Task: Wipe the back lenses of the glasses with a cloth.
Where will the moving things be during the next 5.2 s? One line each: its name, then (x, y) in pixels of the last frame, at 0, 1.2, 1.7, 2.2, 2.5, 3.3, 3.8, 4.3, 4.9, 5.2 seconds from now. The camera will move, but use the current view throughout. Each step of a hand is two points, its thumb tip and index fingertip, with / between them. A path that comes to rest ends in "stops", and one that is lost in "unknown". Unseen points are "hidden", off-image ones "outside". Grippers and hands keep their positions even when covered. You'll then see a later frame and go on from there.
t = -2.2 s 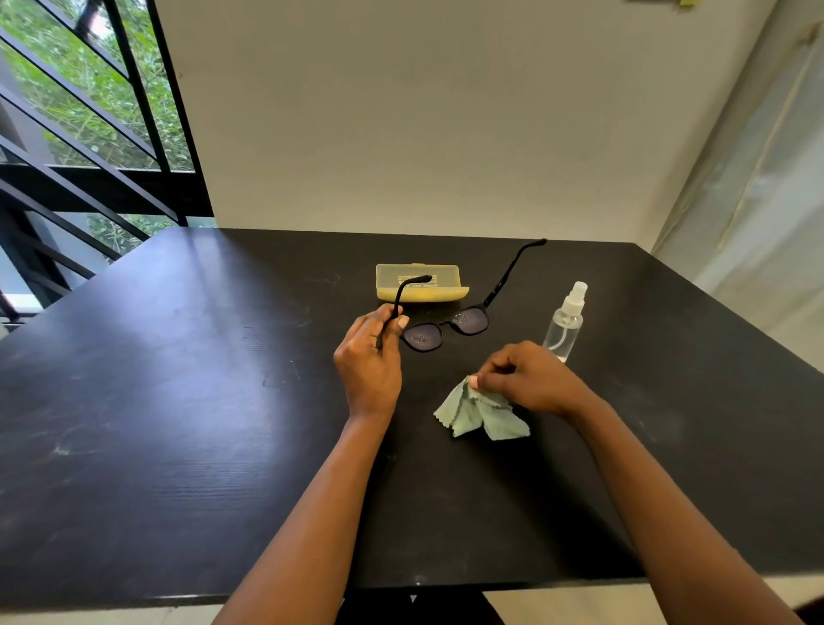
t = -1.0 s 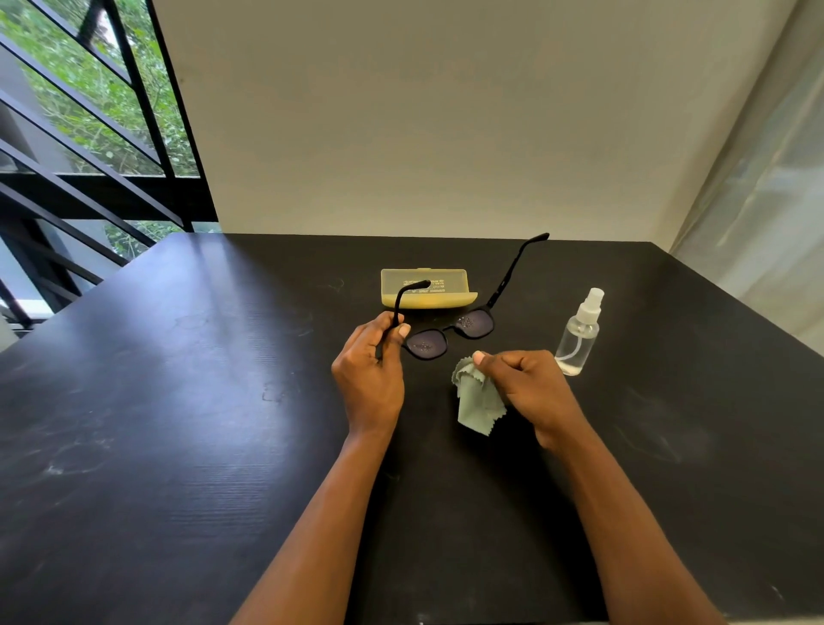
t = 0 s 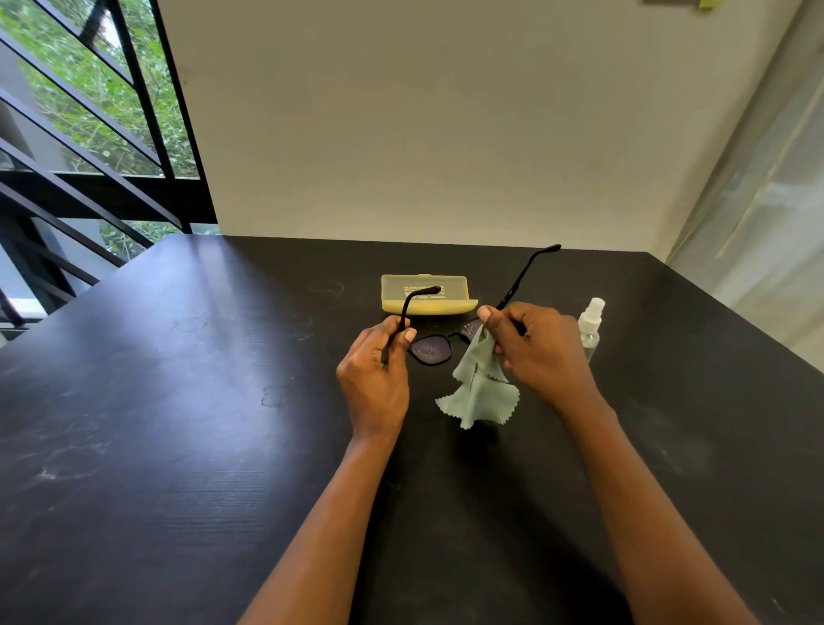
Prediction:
light green cleaning cloth: (480, 385) (439, 381) (443, 375) (447, 375) (447, 353) (446, 346) (456, 370) (445, 358) (444, 354) (447, 370)
right hand: (478, 307)/(493, 342) (435, 367)/(426, 354) (433, 365)/(427, 339) (436, 363)/(445, 342) (435, 364)/(424, 341) (435, 361)/(427, 342) (442, 361)/(453, 338) (434, 367)/(435, 356) (433, 369)/(424, 349) (436, 372)/(446, 357)

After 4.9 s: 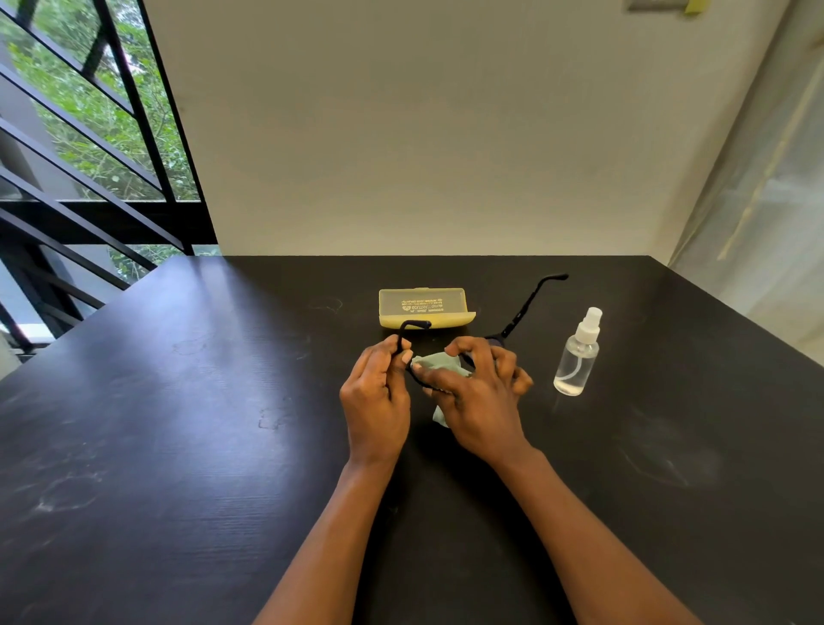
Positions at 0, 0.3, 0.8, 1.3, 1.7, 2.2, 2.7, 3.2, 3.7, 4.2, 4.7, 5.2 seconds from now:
black-framed glasses: (460, 353) (455, 357) (461, 355) (443, 353) (446, 353) (445, 353) (444, 352) (448, 349) (446, 349) (446, 355) (449, 351) (442, 353)
light green cleaning cloth: (440, 370) (444, 385) (441, 367) (453, 397) (478, 391) (475, 380) (472, 387) (472, 376) (476, 382) (476, 370) (476, 373) (475, 377)
right hand: (430, 385)/(420, 365) (434, 388)/(442, 372) (426, 386)/(416, 364) (460, 361)/(459, 354) (498, 339)/(500, 334) (459, 371)/(469, 331) (472, 367)/(461, 350) (480, 365)/(475, 334) (485, 360)/(488, 343) (477, 376)/(463, 350) (476, 369)/(483, 333) (475, 378)/(467, 358)

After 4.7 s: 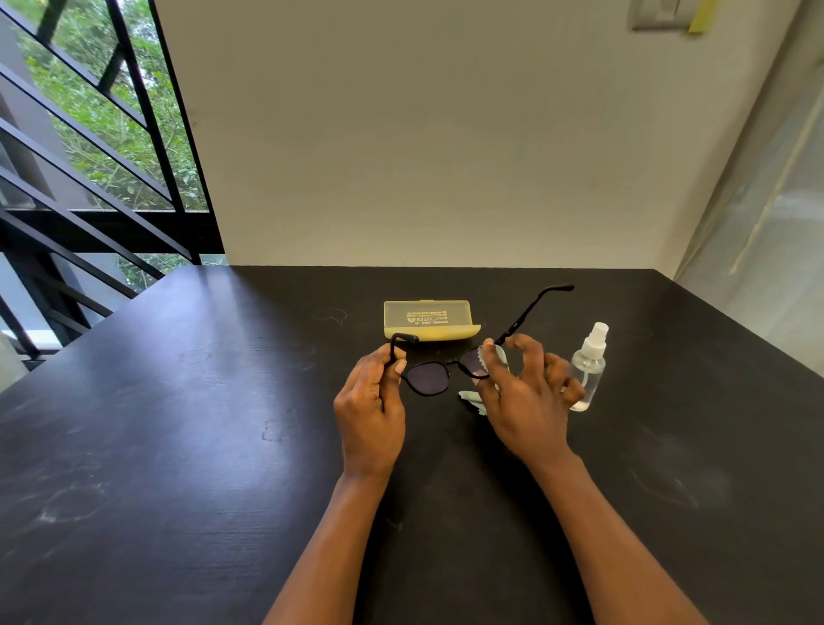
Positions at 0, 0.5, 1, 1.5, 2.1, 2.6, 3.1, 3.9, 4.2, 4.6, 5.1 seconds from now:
black-framed glasses: (453, 365) (447, 368) (448, 365) (447, 363) (448, 364) (444, 366) (429, 360) (443, 365) (444, 372) (445, 370) (442, 377)
light green cleaning cloth: (480, 387) (479, 391) (478, 382) (480, 394) (480, 383) (482, 399) (477, 427) stops
left hand: (396, 361)/(396, 344) (387, 358)/(388, 343) (392, 359)/(392, 344) (390, 357)/(392, 345) (390, 359)/(392, 344) (384, 360)/(381, 343) (368, 351)/(366, 338) (378, 353)/(379, 339) (384, 355)/(381, 337) (386, 364)/(384, 335) (399, 390)/(415, 360)
right hand: (480, 383)/(487, 347) (479, 392)/(472, 372) (475, 386)/(473, 350) (485, 383)/(488, 361) (482, 380)/(463, 352) (489, 384)/(492, 381) (468, 386)/(467, 387) (497, 350)/(496, 341) (497, 350)/(492, 333) (500, 350)/(498, 334) (493, 356)/(490, 342)

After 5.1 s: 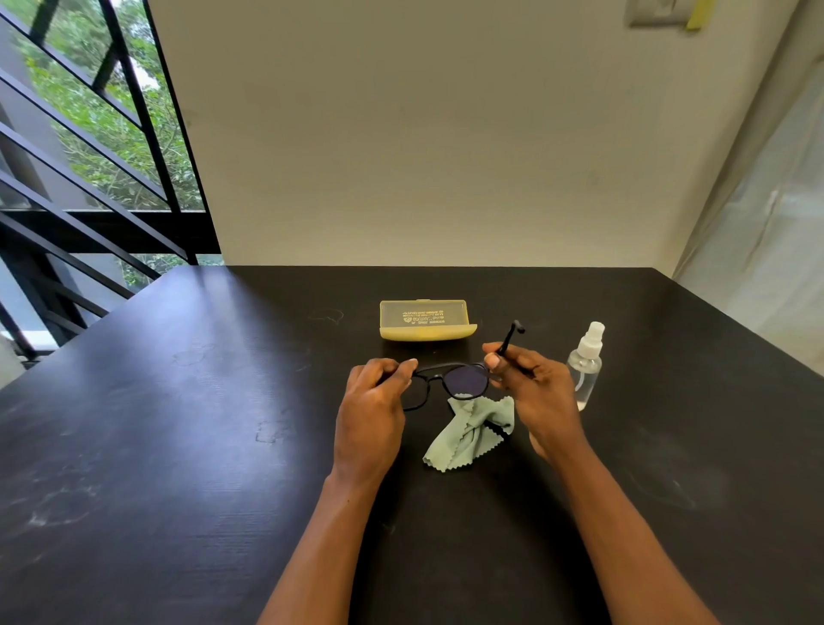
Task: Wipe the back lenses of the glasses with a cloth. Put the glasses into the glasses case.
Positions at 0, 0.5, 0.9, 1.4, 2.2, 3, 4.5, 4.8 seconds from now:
black-framed glasses: (438, 378) (441, 374) (445, 379) (439, 383) (433, 382) (444, 334) (424, 304) (429, 309)
left hand: (395, 390)/(410, 361) (390, 367)/(387, 355) (389, 373)/(389, 369) (381, 369)/(385, 365) (400, 369)/(404, 365) (396, 363)/(408, 363) (376, 301)/(380, 296) (382, 305)/(387, 301)
right hand: (489, 357)/(486, 342) (496, 354)/(495, 339) (498, 353)/(501, 329) (480, 373)/(467, 357) (413, 420)/(417, 357) (482, 331)/(472, 304) (463, 296)/(464, 293) (464, 306)/(466, 302)

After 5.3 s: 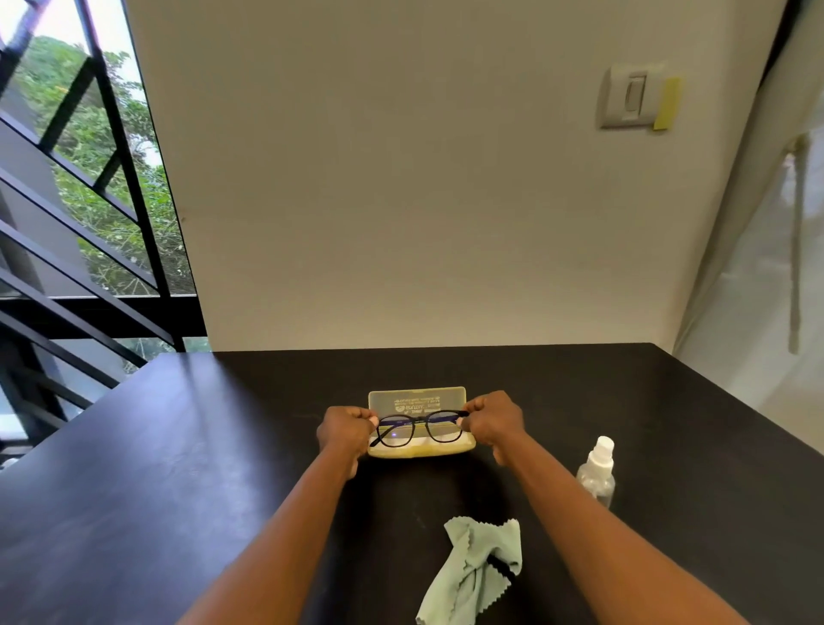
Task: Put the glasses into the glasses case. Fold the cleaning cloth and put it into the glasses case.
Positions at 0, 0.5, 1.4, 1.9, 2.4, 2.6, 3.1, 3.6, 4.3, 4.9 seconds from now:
black-framed glasses: (420, 424) (419, 432) (419, 434) (417, 429) (424, 454) stops
light green cleaning cloth: (470, 568) (470, 568) (470, 568) (470, 568) (470, 568) (470, 571) (449, 541) (436, 516) (421, 496) (421, 501)
left hand: (372, 419)/(375, 416) (372, 425)/(374, 422) (371, 432)/(377, 428) (364, 427)/(372, 421) (431, 457)/(430, 474) (481, 525)/(458, 528) (443, 484)/(440, 488) (442, 446)/(443, 436) (418, 416)/(425, 403) (389, 442)/(389, 421)
right hand: (460, 422)/(460, 414) (461, 430)/(461, 419) (460, 430)/(461, 425) (464, 415)/(464, 425) (464, 452)/(472, 467) (484, 507)/(494, 508) (479, 478)/(472, 484) (440, 465)/(444, 437) (430, 491)/(441, 490) (460, 452)/(462, 449)

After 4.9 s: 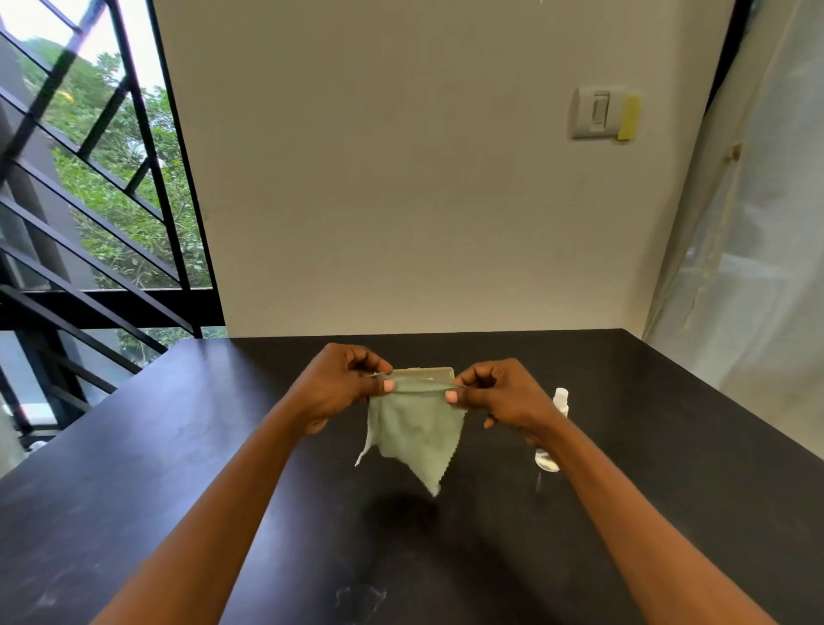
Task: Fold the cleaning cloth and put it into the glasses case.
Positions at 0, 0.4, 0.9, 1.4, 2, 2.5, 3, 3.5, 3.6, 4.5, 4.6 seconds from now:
light green cleaning cloth: (416, 430) (418, 401) (424, 474) (417, 493) (417, 494) (420, 493) (423, 483) (422, 480) (421, 480) (402, 481) (405, 483)
left hand: (392, 387)/(391, 373) (386, 369)/(385, 369) (405, 510)/(408, 498) (394, 529)/(390, 516) (382, 507)/(392, 487) (384, 473)/(386, 482) (378, 453)/(373, 458) (377, 452)/(365, 450) (377, 455)/(363, 450) (369, 487)/(356, 481) (365, 487)/(354, 477)
right hand: (446, 394)/(448, 392) (455, 363)/(449, 361) (470, 498)/(460, 489) (469, 534)/(472, 527) (465, 508)/(461, 503) (459, 481)/(452, 480) (457, 452)/(453, 454) (452, 449)/(448, 450) (449, 449)/(446, 450) (429, 497)/(424, 491) (433, 496)/(429, 492)

